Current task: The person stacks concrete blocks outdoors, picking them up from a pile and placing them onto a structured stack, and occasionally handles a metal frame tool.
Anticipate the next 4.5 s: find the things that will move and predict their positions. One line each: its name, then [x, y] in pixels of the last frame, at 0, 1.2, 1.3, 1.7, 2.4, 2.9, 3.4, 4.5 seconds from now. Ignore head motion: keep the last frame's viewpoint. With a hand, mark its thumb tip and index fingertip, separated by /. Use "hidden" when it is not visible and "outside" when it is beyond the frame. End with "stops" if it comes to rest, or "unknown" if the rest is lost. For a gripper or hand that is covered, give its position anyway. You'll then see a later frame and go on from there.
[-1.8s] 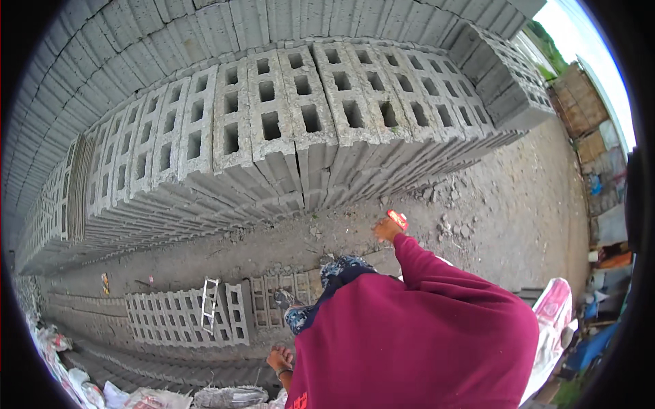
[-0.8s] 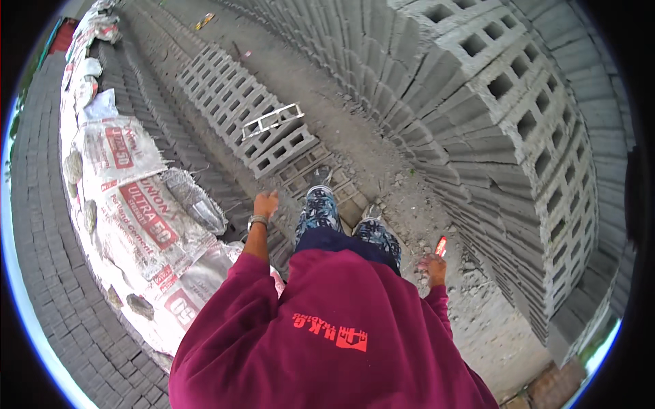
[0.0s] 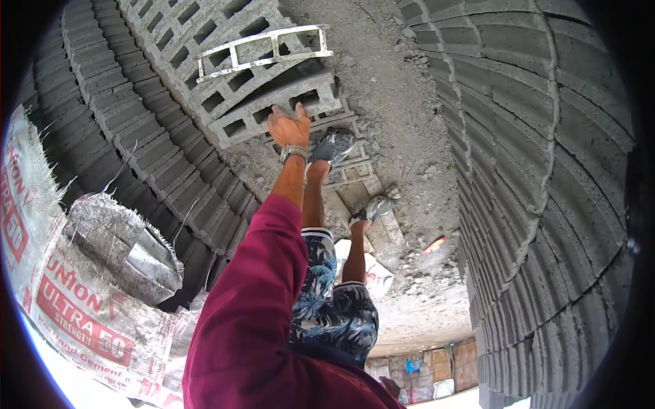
gray hollow concrete block: [276, 111] [392, 338] [406, 365] outside outside [513, 390] [520, 389] [520, 386]
left hand: [296, 101]/[276, 109] [382, 326]/[359, 315] [397, 361]/[378, 355] outside outside [506, 404]/[516, 399] [511, 400]/[523, 397] outside
right hand: [384, 377]/[381, 378] [387, 371]/[435, 359] [383, 381]/[433, 374] outside [467, 408]/outside [494, 391]/[478, 395] [502, 388]/[486, 397] [437, 350]/[432, 345]

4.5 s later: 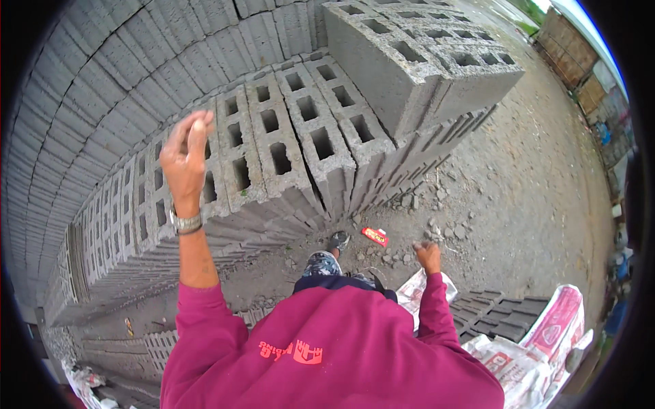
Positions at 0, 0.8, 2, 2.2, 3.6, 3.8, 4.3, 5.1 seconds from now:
white metal frame tool: [206, 338] [206, 338] [206, 338] [206, 338] [206, 338] [206, 338] [208, 343] [183, 329]
left hand: [212, 121]/[216, 111] [204, 305]/[219, 299] [222, 380]/[232, 381] [225, 384]/[234, 382] [223, 374]/[229, 371] [214, 344]/[220, 343] [216, 337]/[220, 337] [217, 321]/[224, 327]
right hand: [424, 240]/[430, 243] [227, 291]/[229, 278] [134, 357]/[136, 357] [125, 377]/[128, 376] [179, 333]/[180, 329] [203, 326]/[201, 325] [211, 327]/[207, 328] [187, 321]/[190, 317]

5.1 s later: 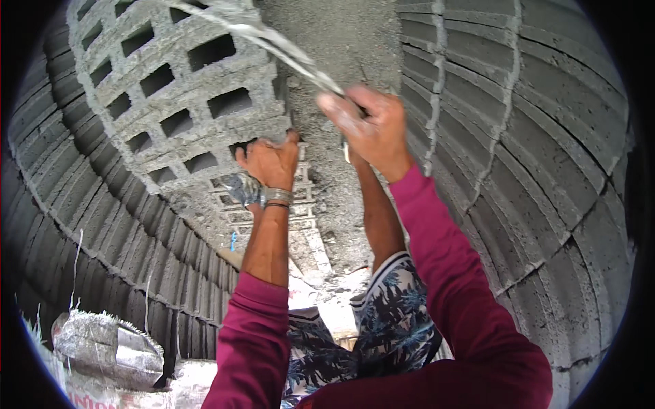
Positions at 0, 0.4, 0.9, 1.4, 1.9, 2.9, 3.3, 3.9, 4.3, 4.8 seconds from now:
white metal frame tool: [268, 43] [336, 38] [361, 48] [338, 51] [350, 51] [406, 10] [335, 8] [316, 2] hidden hidden
gray hollow concrete block: [210, 163] [216, 166] [227, 162] [223, 164] [223, 161] [205, 169] stops
gray hollow concrete block: [179, 123] [179, 123] [179, 123] [179, 123] [179, 123] [205, 126] [207, 125] [204, 128] [183, 123] [180, 126]
gray hollow concrete block: [158, 81] [158, 81] [158, 81] [158, 81] [158, 81] [158, 81] [158, 81] [158, 81] [158, 81] [165, 92]
left hand: [296, 132]/[276, 149] [281, 169]/[262, 190] [287, 175]/[267, 175] [281, 179]/[260, 183] [284, 172]/[257, 176] [274, 113]/[251, 137] [265, 128]/[236, 142] [266, 126]/[241, 140] [271, 97]/[249, 89] [274, 44]/[249, 65]
right hand: [321, 99]/[340, 109] [341, 71]/[338, 87] [345, 46]/[332, 64] [321, 71]/[313, 88] [321, 69]/[312, 80] [361, 30]/[354, 48] [310, 37]/[302, 52] [310, 39]/[306, 54] [424, 26]/[402, 46] outside

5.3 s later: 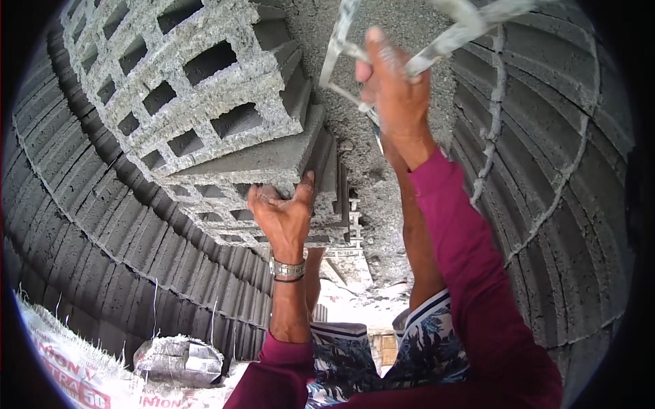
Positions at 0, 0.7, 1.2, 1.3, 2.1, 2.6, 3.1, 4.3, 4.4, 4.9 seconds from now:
white metal frame tool: [409, 31] [352, 25] [428, 16] [462, 6] outside hidden [84, 92] [91, 127] [86, 109] [50, 214]
gray hollow concrete block: [244, 176] [252, 173] [240, 179] [238, 179] [230, 179] stops
gray hollow concrete block: [186, 143] [186, 143] [186, 143] [186, 143] [191, 148] [205, 134] [210, 123] [198, 135] [191, 137] [218, 118]
left hand: [309, 176]/[287, 202] [317, 176]/[295, 201] [321, 179]/[298, 195] [322, 177]/[297, 187] [300, 115]/[277, 143] [316, 102]/[290, 111] [319, 90]/[306, 90] [295, 101]/[290, 86] [281, 108]/[280, 89] [322, 99]/[307, 92]
right hand: [365, 46]/[356, 78] [349, 61]/[349, 91] [388, 50]/[382, 76] [426, 32]/[416, 61] outside/[389, 30] outside/[243, 11] [116, 122]/[156, 123] [100, 143]/[128, 135] [105, 136]/[141, 135] [34, 229]/[40, 205]

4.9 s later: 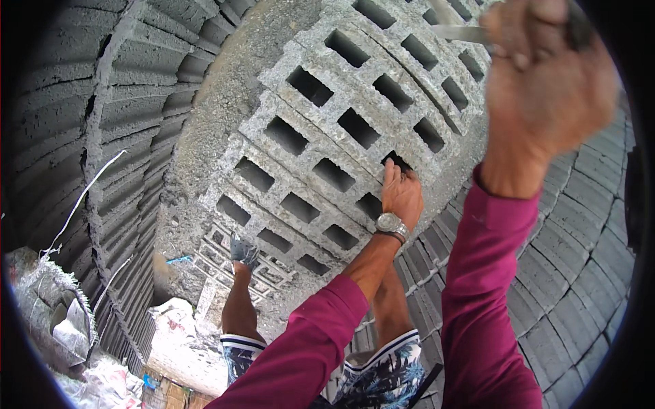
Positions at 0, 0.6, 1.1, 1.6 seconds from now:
white metal frame tool: [466, 26] [478, 38] [451, 38] [404, 35]
left hand: [416, 190]/[406, 177] [415, 189]/[402, 175] [419, 189]/[410, 173] [424, 194]/[424, 171]

